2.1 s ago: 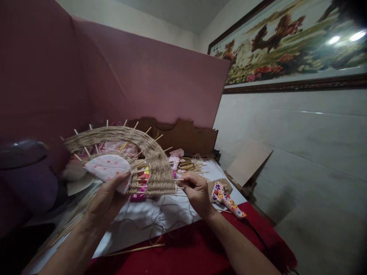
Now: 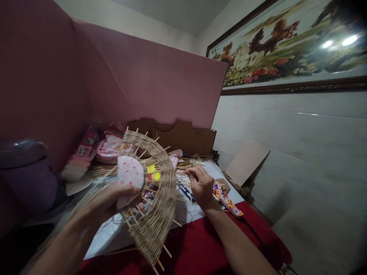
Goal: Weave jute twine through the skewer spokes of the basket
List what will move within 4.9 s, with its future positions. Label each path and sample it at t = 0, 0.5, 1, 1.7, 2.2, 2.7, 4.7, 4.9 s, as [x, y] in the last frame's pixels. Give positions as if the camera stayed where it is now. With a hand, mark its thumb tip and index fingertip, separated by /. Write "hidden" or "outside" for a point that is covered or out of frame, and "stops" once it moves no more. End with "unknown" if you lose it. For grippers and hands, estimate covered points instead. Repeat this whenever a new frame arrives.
fan-shaped jute and skewer basket: [144, 183] [144, 190] [146, 194] [145, 200] [147, 202] [151, 207] [153, 211] [154, 212]
jute twine strand: [185, 172] [184, 172] [187, 169] [187, 170] [187, 172] [188, 172] [191, 163] [190, 164]
left hand: [141, 191]/[143, 188] [136, 190]/[141, 182] [138, 198]/[141, 195] [135, 202]/[140, 200] [134, 204]/[142, 199] [138, 211]/[150, 196] [140, 209]/[151, 191] [141, 210]/[152, 192]
right hand: [187, 172]/[185, 173] [184, 171]/[184, 174] [188, 168]/[188, 171] [189, 169]/[189, 172] [185, 170]/[186, 175] [189, 170]/[192, 173] [192, 163]/[193, 164] [191, 163]/[192, 165]

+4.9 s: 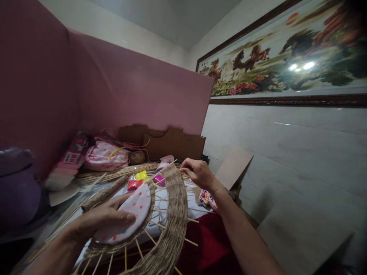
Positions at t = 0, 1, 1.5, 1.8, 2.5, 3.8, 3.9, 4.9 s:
fan-shaped jute and skewer basket: [146, 218] [150, 224] [151, 226] [149, 223] [148, 220] [149, 218] [149, 218] [146, 215]
jute twine strand: [181, 170] [182, 162] [181, 164] [184, 164] [185, 167] [191, 180] [191, 180] [190, 189]
left hand: [133, 217]/[144, 199] [131, 226]/[146, 202] [135, 229]/[149, 208] [133, 223]/[146, 202] [133, 220]/[145, 198] [138, 218]/[148, 198] [138, 216]/[148, 198] [136, 207]/[143, 191]
right hand: [182, 169]/[183, 170] [178, 170]/[180, 170] [181, 161]/[183, 162] [186, 164]/[185, 166] [185, 169]/[185, 171] [193, 182]/[190, 183] [193, 183]/[190, 184] [193, 190]/[190, 192]

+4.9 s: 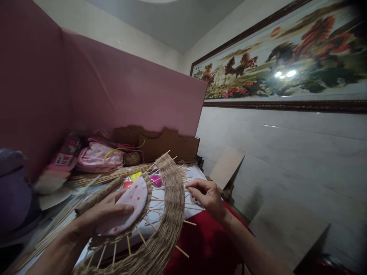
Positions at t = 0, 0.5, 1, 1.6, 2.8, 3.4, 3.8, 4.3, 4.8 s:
fan-shaped jute and skewer basket: [143, 215] [141, 210] [141, 207] [140, 203] [135, 199] [137, 195] [135, 191] [133, 192] [131, 192]
jute twine strand: [186, 187] [184, 191] [181, 191] [178, 197] [171, 209] [167, 216] [165, 220] [166, 215] [163, 211]
right hand: [189, 188]/[186, 190] [187, 193]/[185, 197] [184, 196]/[181, 192] [183, 199]/[177, 200] [175, 212]/[169, 217] [173, 221]/[166, 224] [170, 226]/[164, 229] [170, 221]/[164, 222] [167, 218]/[160, 217]

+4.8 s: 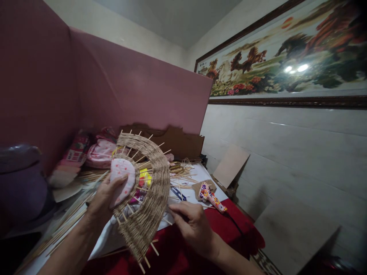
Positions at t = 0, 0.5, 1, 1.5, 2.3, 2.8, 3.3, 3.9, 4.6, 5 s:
fan-shaped jute and skewer basket: [138, 187] [136, 187] [133, 181] [132, 177] [128, 177] [130, 179] [127, 179] [126, 175] [121, 173] [118, 173]
jute twine strand: [169, 206] [168, 209] [165, 217] [162, 223] [165, 215] [161, 225] [161, 228] [158, 235] [154, 231] [155, 227]
left hand: [130, 178]/[128, 173] [128, 180]/[129, 176] [125, 177]/[123, 171] [125, 176]/[120, 170] [121, 175]/[115, 171] [124, 176]/[122, 172] [120, 176]/[116, 173] [119, 175]/[114, 170] [116, 175]/[109, 169] [113, 174]/[106, 170]
right hand: [173, 213]/[166, 212] [170, 210]/[163, 212] [168, 221]/[162, 226] [165, 229]/[160, 238] [173, 233]/[164, 217] [168, 237]/[158, 226] [166, 238]/[158, 231] [164, 240]/[162, 248] [156, 241]/[152, 231] [157, 235]/[157, 222]

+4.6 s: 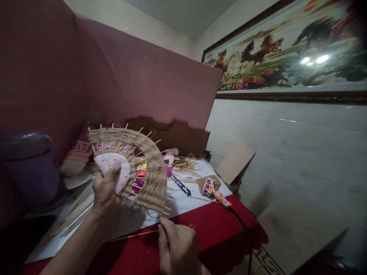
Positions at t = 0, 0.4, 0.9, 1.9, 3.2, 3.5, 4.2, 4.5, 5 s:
fan-shaped jute and skewer basket: [128, 164] [125, 164] [126, 165] hidden [130, 167] [132, 167] [135, 169] [137, 170] [138, 173]
jute twine strand: [159, 220] [161, 216] [160, 215] [170, 208] [172, 202] [173, 202] [172, 192] [174, 188] [176, 187]
right hand: [162, 229]/[158, 220] [163, 224]/[162, 213] [160, 224]/[161, 211] [172, 210]/[167, 212] [173, 203]/[173, 205] [172, 204]/[171, 209] [174, 196]/[171, 198] [175, 190]/[174, 193] [176, 186]/[178, 191]

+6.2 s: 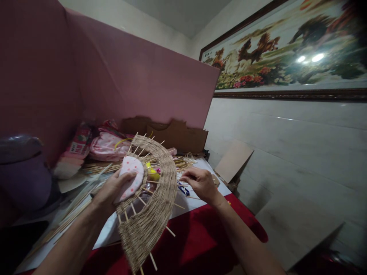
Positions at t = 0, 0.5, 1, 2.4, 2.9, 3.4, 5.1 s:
fan-shaped jute and skewer basket: [144, 187] [144, 187] [143, 188] hidden hidden [145, 198] [148, 202]
jute twine strand: [181, 179] [180, 179] [180, 178] [184, 183] [185, 187] [196, 188] [186, 174]
right hand: [181, 178]/[182, 181] [178, 183]/[184, 187] [177, 180]/[183, 184] [182, 184]/[187, 181] [182, 189]/[189, 188] [199, 190]/[202, 188] [185, 173]/[190, 177]

